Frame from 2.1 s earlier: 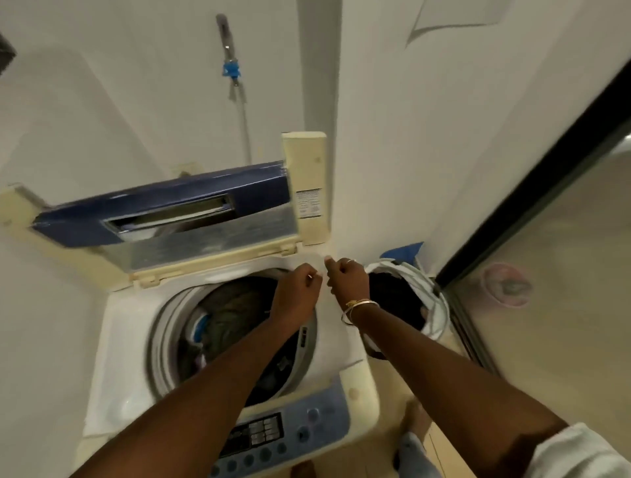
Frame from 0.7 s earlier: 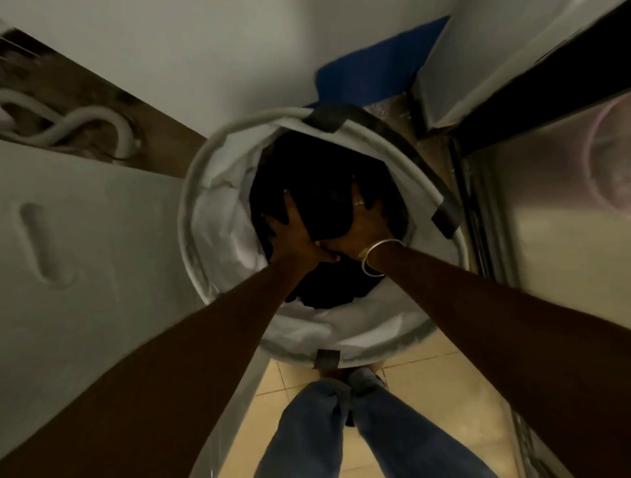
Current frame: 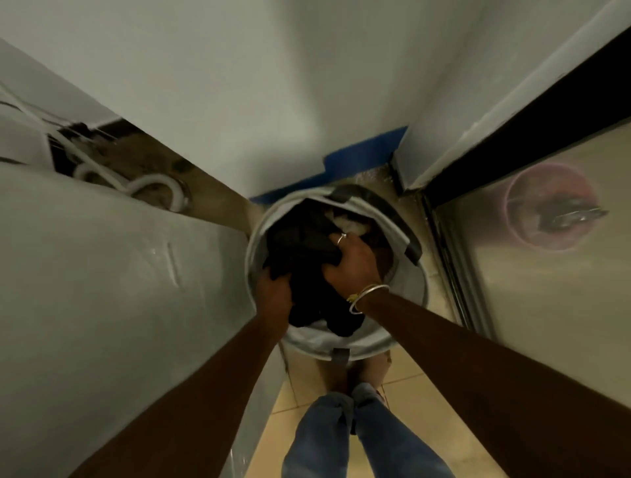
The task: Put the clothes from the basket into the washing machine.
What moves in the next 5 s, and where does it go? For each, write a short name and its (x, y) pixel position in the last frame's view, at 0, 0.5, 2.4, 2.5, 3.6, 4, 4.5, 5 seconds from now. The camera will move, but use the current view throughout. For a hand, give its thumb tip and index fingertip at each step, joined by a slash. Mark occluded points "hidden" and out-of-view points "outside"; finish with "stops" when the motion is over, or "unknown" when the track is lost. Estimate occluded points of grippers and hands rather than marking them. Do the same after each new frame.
black garment: (308, 264) (308, 277) outside outside outside stops
left hand: (288, 270)/(293, 265) (286, 271)/(290, 267) outside outside unknown
right hand: (323, 261)/(322, 247) (282, 348)/(280, 318) outside outside unknown

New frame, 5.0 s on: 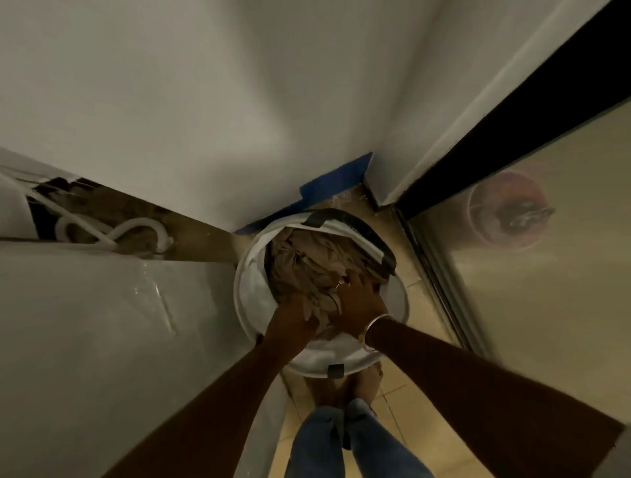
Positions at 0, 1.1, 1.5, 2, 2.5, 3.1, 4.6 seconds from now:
taupe cloth: (317, 271) (311, 273) (293, 289) (151, 426) hidden hidden outside
left hand: (319, 315)/(309, 296) (303, 274)/(301, 269) (274, 284)/(274, 264) outside unknown
right hand: (324, 307)/(332, 274) (321, 278)/(319, 260) (302, 303)/(299, 255) outside/(151, 309) unknown

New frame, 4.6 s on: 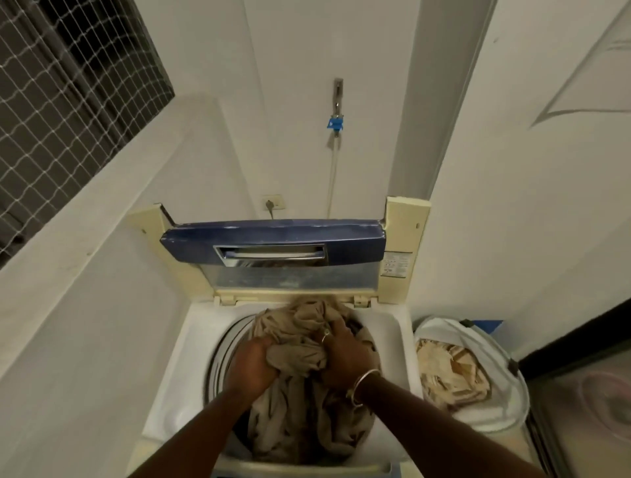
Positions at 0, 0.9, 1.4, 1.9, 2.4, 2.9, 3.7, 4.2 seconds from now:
taupe cloth: (304, 379) hidden hidden (296, 381) (291, 372) stops
cream striped sheet: (451, 375) (451, 375) (451, 375) (451, 375) (451, 375) (451, 375) (451, 375) (435, 372)

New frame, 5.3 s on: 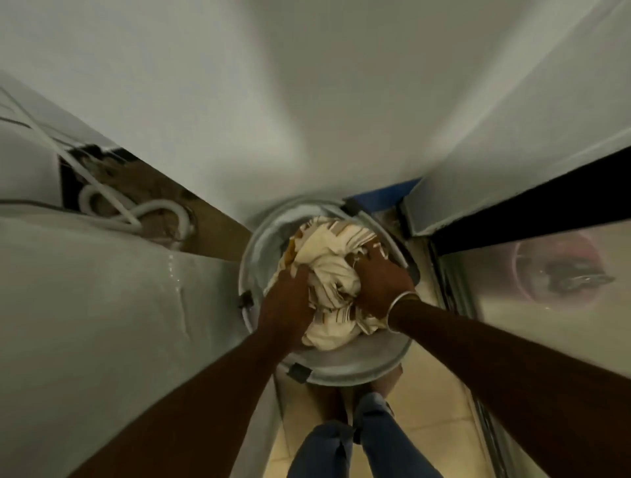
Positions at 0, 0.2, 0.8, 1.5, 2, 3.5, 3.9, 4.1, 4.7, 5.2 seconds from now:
cream striped sheet: (330, 281) (327, 305) hidden hidden hidden hidden hidden hidden hidden hidden
right hand: (347, 290)/(348, 253) (352, 313)/(359, 250) unknown

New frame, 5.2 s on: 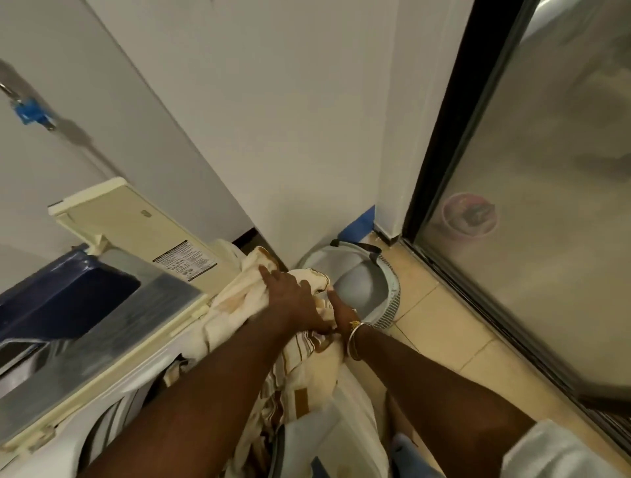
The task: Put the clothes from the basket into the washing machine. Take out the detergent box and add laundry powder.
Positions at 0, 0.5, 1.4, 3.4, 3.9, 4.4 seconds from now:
cream striped sheet: (281, 340) (252, 342) (200, 440) (223, 414) (196, 446) (209, 455)
left hand: (332, 323)/(302, 279) (324, 313)/(310, 304) outside/(172, 472) (207, 442)/(188, 420) (165, 474)/(169, 459) (117, 401)/(139, 388)
right hand: (328, 283)/(333, 304) (317, 280)/(306, 303) (164, 430)/(166, 399) (212, 428)/(215, 387) (179, 441)/(184, 435) (168, 356)/(169, 363)

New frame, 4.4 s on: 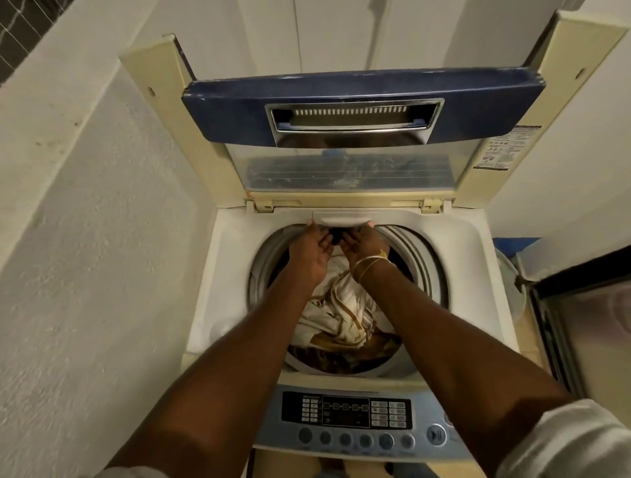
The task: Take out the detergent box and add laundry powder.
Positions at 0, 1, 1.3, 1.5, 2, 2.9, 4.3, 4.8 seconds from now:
white detergent drawer: (342, 220) (345, 222) (344, 230) (344, 231) (345, 228) (339, 270) (89, 285) outside
left hand: (316, 223)/(325, 228) (326, 223)/(330, 228) (326, 244)/(325, 242) (314, 249)/(322, 247) (316, 214)/(318, 229) (316, 253)/(313, 267) outside outside
right hand: (362, 221)/(350, 227) (382, 210)/(361, 224) (375, 231)/(365, 241) (379, 232)/(369, 241) (376, 213)/(377, 223) (366, 261)/(367, 264) (155, 242)/(155, 196) outside

